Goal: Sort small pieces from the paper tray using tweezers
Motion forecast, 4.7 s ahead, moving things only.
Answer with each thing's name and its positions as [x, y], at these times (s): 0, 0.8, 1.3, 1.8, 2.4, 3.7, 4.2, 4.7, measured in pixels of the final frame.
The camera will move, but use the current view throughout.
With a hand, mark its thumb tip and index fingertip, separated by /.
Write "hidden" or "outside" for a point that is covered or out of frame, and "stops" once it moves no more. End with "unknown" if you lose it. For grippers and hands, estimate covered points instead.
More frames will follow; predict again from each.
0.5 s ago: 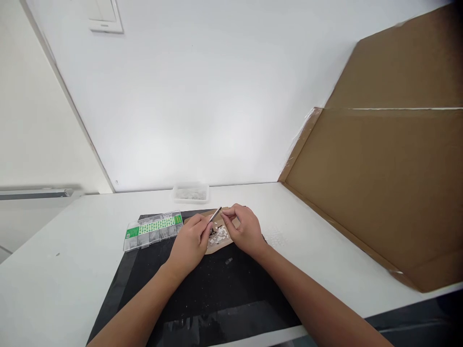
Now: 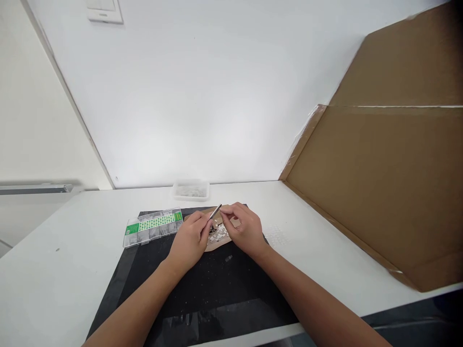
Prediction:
black nail file: [211, 217] [213, 217] [213, 217] [214, 217] [214, 215] [202, 214] [204, 213] [208, 220]
left hand: [211, 222]/[217, 219] [214, 220]/[218, 228] [214, 221]/[220, 224] [214, 220]/[221, 224] [214, 219]/[218, 228] [204, 215]/[201, 217] [206, 217]/[206, 209] [211, 221]/[210, 214]
right hand: [223, 213]/[220, 212] [224, 212]/[225, 217] [221, 213]/[224, 220] [222, 212]/[225, 221] [225, 209]/[228, 218] [221, 213]/[221, 215] [223, 214]/[222, 217] [224, 211]/[225, 214]

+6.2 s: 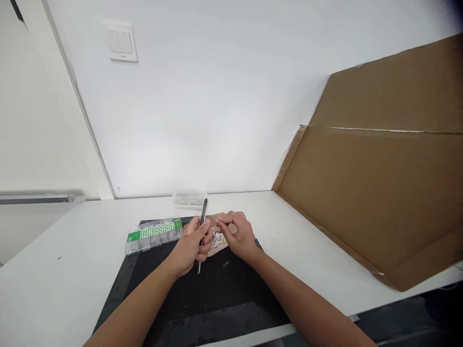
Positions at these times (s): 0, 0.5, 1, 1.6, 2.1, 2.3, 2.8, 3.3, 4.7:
black nail file: [202, 228] [187, 216] [190, 217] [196, 219] [212, 229] [217, 230] [215, 230] [216, 230] [210, 228]
left hand: [211, 218]/[205, 230] [198, 211]/[193, 220] [201, 213]/[190, 215] [202, 214]/[201, 224] [219, 229]/[214, 239] [225, 233]/[221, 244] [225, 234]/[222, 245] [224, 234]/[220, 247] [216, 232]/[218, 230]
right hand: [219, 222]/[219, 224] [227, 215]/[228, 208] [221, 221]/[220, 215] [220, 222]/[220, 224] [222, 223]/[226, 229] [222, 222]/[224, 230] [223, 218]/[232, 229] [224, 217]/[233, 227] [218, 223]/[220, 225]

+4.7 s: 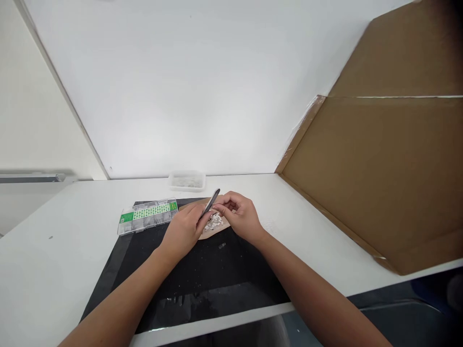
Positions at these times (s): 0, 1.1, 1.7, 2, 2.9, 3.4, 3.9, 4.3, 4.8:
left hand: [212, 213]/[214, 211] [210, 213]/[209, 214] [208, 213]/[209, 212] [208, 212]/[209, 211] [204, 208]/[204, 209] [204, 207]/[204, 210] [203, 208]/[203, 211] [204, 208]/[202, 210] [206, 209]/[204, 214]
right hand: [214, 205]/[217, 207] [257, 188]/[259, 187] [254, 188]/[256, 193] [259, 184]/[253, 187] [234, 260]/[218, 244] [230, 256]/[219, 250] [230, 258]/[220, 253] [230, 258]/[224, 257] [230, 252]/[234, 253]

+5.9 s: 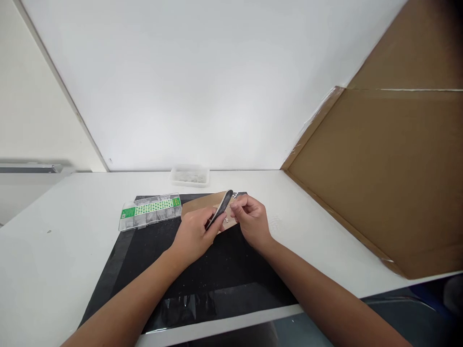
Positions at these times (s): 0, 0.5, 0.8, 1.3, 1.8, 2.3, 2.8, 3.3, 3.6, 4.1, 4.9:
right hand: [231, 202]/[235, 212] [228, 202]/[233, 214] [234, 202]/[239, 214] [232, 207]/[238, 217] [229, 209]/[236, 218] [233, 205]/[239, 213] [233, 203]/[238, 208] [225, 211]/[229, 208] [226, 209]/[226, 210] [225, 211]/[228, 216] [228, 208]/[231, 213]

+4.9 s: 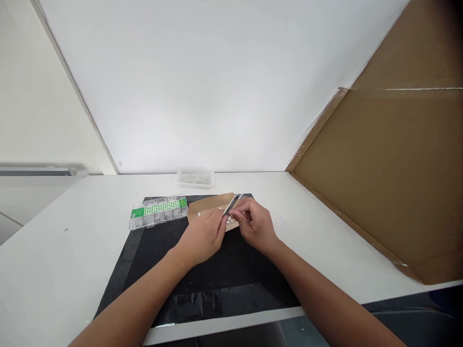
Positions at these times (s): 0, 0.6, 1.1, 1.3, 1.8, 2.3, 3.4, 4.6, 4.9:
right hand: [233, 208]/[236, 213] [237, 205]/[239, 210] [234, 208]/[238, 212] [235, 206]/[239, 211] [232, 207]/[237, 211] [231, 205]/[237, 209] [234, 208]/[238, 213] [244, 201]/[250, 206] [241, 204]/[246, 209]

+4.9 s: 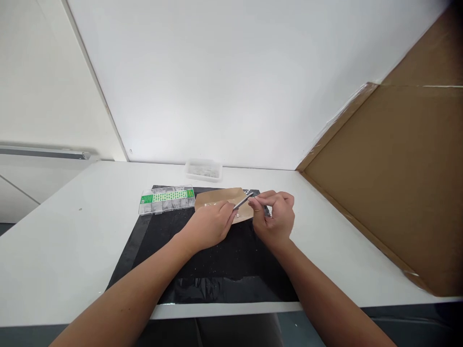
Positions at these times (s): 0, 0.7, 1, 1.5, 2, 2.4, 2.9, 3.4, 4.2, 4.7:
black nail file: [239, 204] [237, 203] [238, 204] [239, 205] [207, 179] [206, 179] [211, 185] [214, 190] [222, 213] [225, 221]
left hand: [236, 213]/[231, 216] [233, 212]/[230, 213] [235, 212]/[232, 212] [236, 213]/[231, 214] [210, 183]/[215, 183] [209, 180]/[215, 179] [214, 183]/[222, 184] [226, 190]/[224, 186] [238, 211]/[246, 202] [240, 215]/[246, 209]
right hand: [250, 197]/[255, 202] [239, 204]/[243, 209] [250, 197]/[254, 202] [257, 193]/[261, 198] [251, 196]/[254, 203] [230, 210]/[234, 215] [226, 211]/[229, 216] [246, 195]/[247, 199] [254, 192]/[254, 196] [252, 192]/[252, 197]

